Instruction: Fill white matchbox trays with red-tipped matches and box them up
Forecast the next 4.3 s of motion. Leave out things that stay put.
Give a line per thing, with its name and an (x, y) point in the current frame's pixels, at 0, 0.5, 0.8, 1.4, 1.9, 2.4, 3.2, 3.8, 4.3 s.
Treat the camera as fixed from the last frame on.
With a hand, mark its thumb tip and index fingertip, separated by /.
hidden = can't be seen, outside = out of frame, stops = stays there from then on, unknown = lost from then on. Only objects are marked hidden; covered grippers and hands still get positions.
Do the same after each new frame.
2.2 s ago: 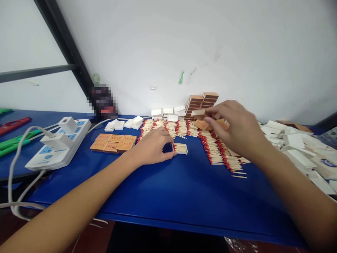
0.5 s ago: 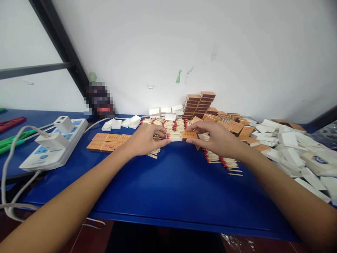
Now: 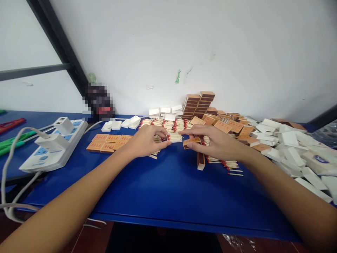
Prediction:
orange matchbox sleeve: (191, 143) (188, 131) (189, 132) (186, 131) (181, 138) (132, 122) (129, 132) stops
orange matchbox sleeve: (201, 160) (201, 160) (201, 160) (201, 160) (201, 160) (201, 160) (201, 160) (200, 150) (211, 125)
white matchbox tray: (134, 122) (134, 122) (134, 122) (134, 122) (134, 122) (134, 122) (135, 121) (137, 120) (182, 154)
left hand: (171, 143)/(168, 139) (170, 141)/(168, 137) (171, 140)/(169, 137) (173, 138)/(170, 132) (182, 147)/(177, 137) (130, 126)/(127, 121) (135, 119)/(131, 118) (137, 122)/(132, 123) (178, 158)/(182, 149)
right hand: (186, 143)/(178, 135) (186, 138)/(182, 128) (185, 139)/(183, 130) (182, 135)/(178, 125) (178, 146)/(174, 122) (187, 132)/(183, 119) (187, 133)/(185, 133) (200, 153)/(193, 148) (213, 133)/(214, 136)

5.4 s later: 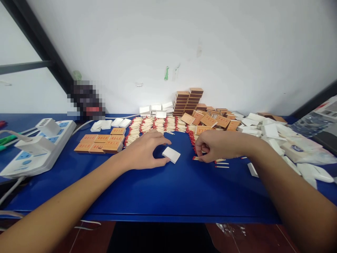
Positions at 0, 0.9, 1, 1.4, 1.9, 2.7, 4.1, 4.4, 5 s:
red-tipped match: (197, 157) (172, 154) hidden hidden hidden hidden hidden hidden hidden
red-tipped match: hidden hidden hidden (191, 156) (194, 158) (194, 160) (186, 161) (184, 151) hidden
left hand: (168, 159)/(173, 146) (171, 160)/(169, 152) stops
right hand: (205, 158)/(204, 160) (177, 157)/(178, 158) (179, 153)/(180, 154) (198, 159)/(202, 158) (202, 160)/(207, 160) (194, 157)/(201, 157) (195, 164)/(196, 163) (189, 156)/(192, 156) (205, 152)/(206, 155)

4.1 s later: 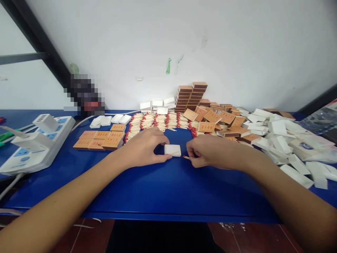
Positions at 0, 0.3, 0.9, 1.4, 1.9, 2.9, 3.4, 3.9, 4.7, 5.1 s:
red-tipped match: (188, 158) (186, 148) hidden hidden hidden hidden hidden hidden hidden hidden
red-tipped match: hidden hidden hidden (204, 152) (203, 150) (194, 154) (194, 154) (193, 154) stops
right hand: (197, 161)/(199, 161) (191, 154)/(194, 153) (208, 150)/(209, 152) (209, 151)/(207, 154) (207, 150)/(206, 153) (194, 154)/(203, 154) (186, 148)/(193, 149) (191, 155)/(199, 156) stops

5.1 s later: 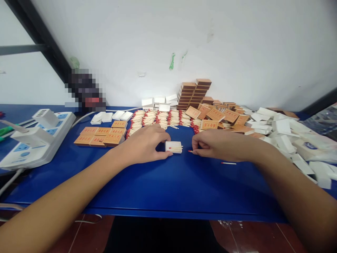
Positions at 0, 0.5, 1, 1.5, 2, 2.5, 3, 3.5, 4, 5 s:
red-tipped match: (193, 151) (178, 147) hidden hidden hidden hidden hidden hidden hidden hidden
red-tipped match: hidden (174, 127) (174, 127) (174, 127) (175, 128) (170, 145) hidden hidden hidden hidden
red-tipped match: hidden hidden hidden hidden hidden (174, 126) (176, 127) (175, 129) (171, 139) hidden
right hand: (195, 152)/(200, 155) (179, 148)/(183, 149) (180, 151)/(184, 156) (177, 134)/(180, 137) (180, 129)/(184, 132) (172, 144)/(176, 147) (178, 129)/(175, 129) (177, 129)/(179, 131) (176, 137)/(179, 141) (187, 124)/(189, 129)

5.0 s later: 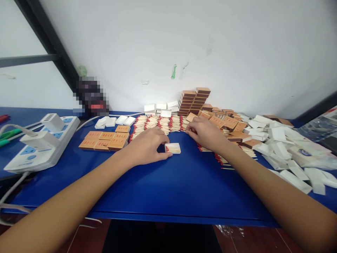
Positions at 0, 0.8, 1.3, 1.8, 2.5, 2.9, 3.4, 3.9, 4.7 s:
red-tipped match: (186, 131) (184, 133) (183, 132) (175, 141) hidden hidden hidden hidden hidden
red-tipped match: hidden hidden hidden hidden (185, 132) (185, 133) (183, 133) (171, 147) hidden
right hand: (188, 130)/(189, 134) (185, 132)/(187, 136) (184, 133)/(187, 135) (179, 140)/(181, 143) (190, 132)/(189, 134) (189, 131)/(189, 135) (184, 132)/(186, 136) (174, 145)/(176, 150) (187, 130)/(187, 133)

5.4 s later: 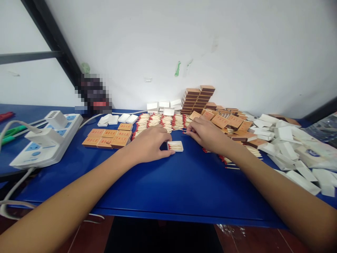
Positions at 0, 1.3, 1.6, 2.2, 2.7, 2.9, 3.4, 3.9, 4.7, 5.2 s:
red-tipped match: hidden (188, 132) (181, 136) hidden hidden hidden hidden hidden hidden hidden
red-tipped match: hidden hidden hidden hidden (179, 130) (179, 131) (180, 136) (179, 134) (174, 145) hidden
right hand: (187, 132)/(189, 136) (190, 130)/(191, 134) (184, 135)/(186, 138) (183, 132)/(181, 131) (181, 130)/(180, 132) (181, 130)/(181, 132) (181, 133)/(183, 136) (182, 133)/(183, 135) (176, 144)/(178, 147) (178, 142)/(169, 147)

